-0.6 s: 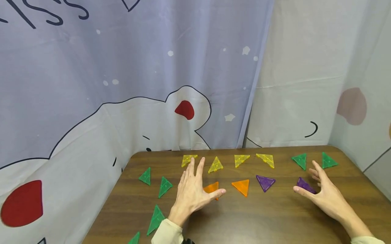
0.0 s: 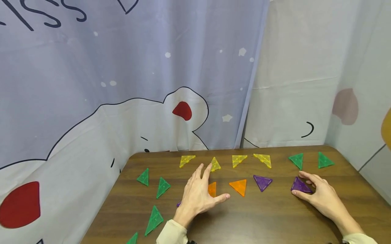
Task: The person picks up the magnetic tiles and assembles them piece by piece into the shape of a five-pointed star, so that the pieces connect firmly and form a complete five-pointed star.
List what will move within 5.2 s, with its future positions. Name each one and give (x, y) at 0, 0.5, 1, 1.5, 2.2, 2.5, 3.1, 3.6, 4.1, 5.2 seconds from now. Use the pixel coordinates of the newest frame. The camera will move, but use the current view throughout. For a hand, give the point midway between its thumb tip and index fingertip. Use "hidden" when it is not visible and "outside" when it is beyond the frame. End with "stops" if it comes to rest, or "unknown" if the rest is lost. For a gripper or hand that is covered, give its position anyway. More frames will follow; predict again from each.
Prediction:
purple triangular tile: (300, 186) (299, 186) (299, 187) (295, 186) (293, 186) (287, 187) (281, 188) stops
left hand: (218, 177) (228, 177) (251, 179) (255, 180) (257, 183) (260, 184) (264, 185) (265, 185) (264, 185) (241, 172)
right hand: (291, 181) (287, 180) (285, 181) (282, 181) (281, 182) (276, 182) (269, 183) stops

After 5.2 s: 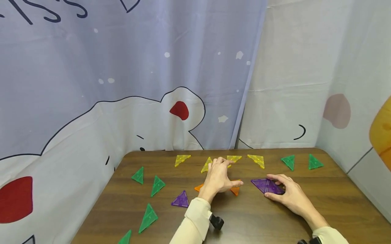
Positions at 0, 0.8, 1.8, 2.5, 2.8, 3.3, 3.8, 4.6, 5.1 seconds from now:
orange triangular tile: (235, 190) (235, 187) (241, 189) (244, 189) (247, 189) stops
left hand: (236, 171) (233, 186) (236, 187) (240, 188) (242, 188) (243, 188) (243, 189) (231, 177) (212, 179)

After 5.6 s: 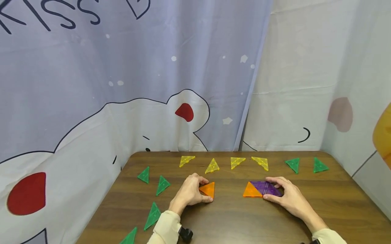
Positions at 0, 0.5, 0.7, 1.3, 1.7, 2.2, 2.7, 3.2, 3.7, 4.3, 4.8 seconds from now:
orange triangular tile: (208, 190) (211, 192) (215, 194) (232, 202) (243, 206) (251, 208) (259, 209) (262, 208) (270, 206) (275, 204) (277, 202)
left hand: (208, 190) (212, 192) (215, 196) (229, 204) (238, 206) (247, 208) (255, 209) (258, 208) (266, 207) (271, 206) (273, 206)
right hand: (261, 184) (265, 185) (265, 186) (264, 185) (264, 185) (265, 183) (267, 180) stops

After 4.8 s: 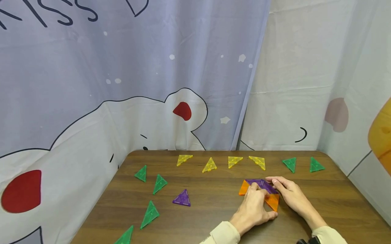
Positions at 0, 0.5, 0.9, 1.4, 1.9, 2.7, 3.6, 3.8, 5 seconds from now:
purple triangular tile: (183, 199) (183, 199) (183, 199) (183, 199) (183, 199) (183, 199) (183, 199) (183, 197) (191, 199)
left hand: (269, 205) (269, 205) (266, 202) (261, 200) (262, 198) (226, 169) (184, 189) (184, 193) (184, 194)

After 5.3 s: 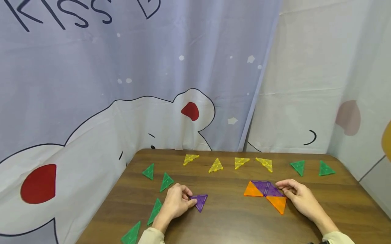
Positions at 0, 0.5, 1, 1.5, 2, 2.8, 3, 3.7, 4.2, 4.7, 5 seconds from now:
purple triangular tile: (272, 190) (273, 191) (273, 191) (273, 191) (270, 191) (269, 191) (269, 191) (267, 193) (267, 194) (265, 195) (264, 195)
purple triangular tile: (261, 186) (261, 186) (261, 186) (261, 186) (260, 187) (258, 187) (258, 186) (257, 186) (256, 188) (253, 190) (252, 190)
orange triangular tile: (252, 190) (252, 191) (252, 191) (253, 191) (251, 192) (249, 191) (248, 190) (246, 190) (246, 193) (244, 194) (244, 195)
orange triangular tile: (279, 203) (279, 203) (279, 203) (279, 203) (277, 204) (275, 204) (274, 203) (271, 205) (272, 205) (270, 207) (269, 207)
purple triangular tile: (200, 201) (205, 204) (209, 206) (209, 208) (217, 207) (240, 202) (243, 201) (247, 201) (247, 205) (246, 207) (245, 207)
left hand: (192, 198) (199, 204) (202, 203) (202, 205) (211, 208) (234, 203) (236, 202) (238, 202) (239, 196) stops
right hand: (275, 186) (275, 186) (276, 186) (275, 186) (271, 188) (271, 188) (272, 188) (271, 190) (271, 190) (269, 191) (268, 192)

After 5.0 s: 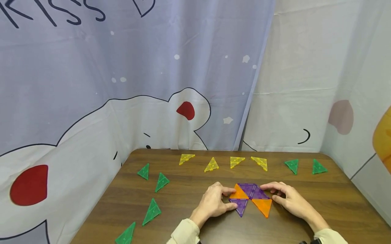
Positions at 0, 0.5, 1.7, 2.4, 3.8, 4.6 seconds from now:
left hand: (234, 197) (234, 197) (261, 159) (273, 162) (291, 172) (286, 173)
right hand: (263, 190) (267, 183) (318, 167) (316, 167) (311, 169) (312, 172)

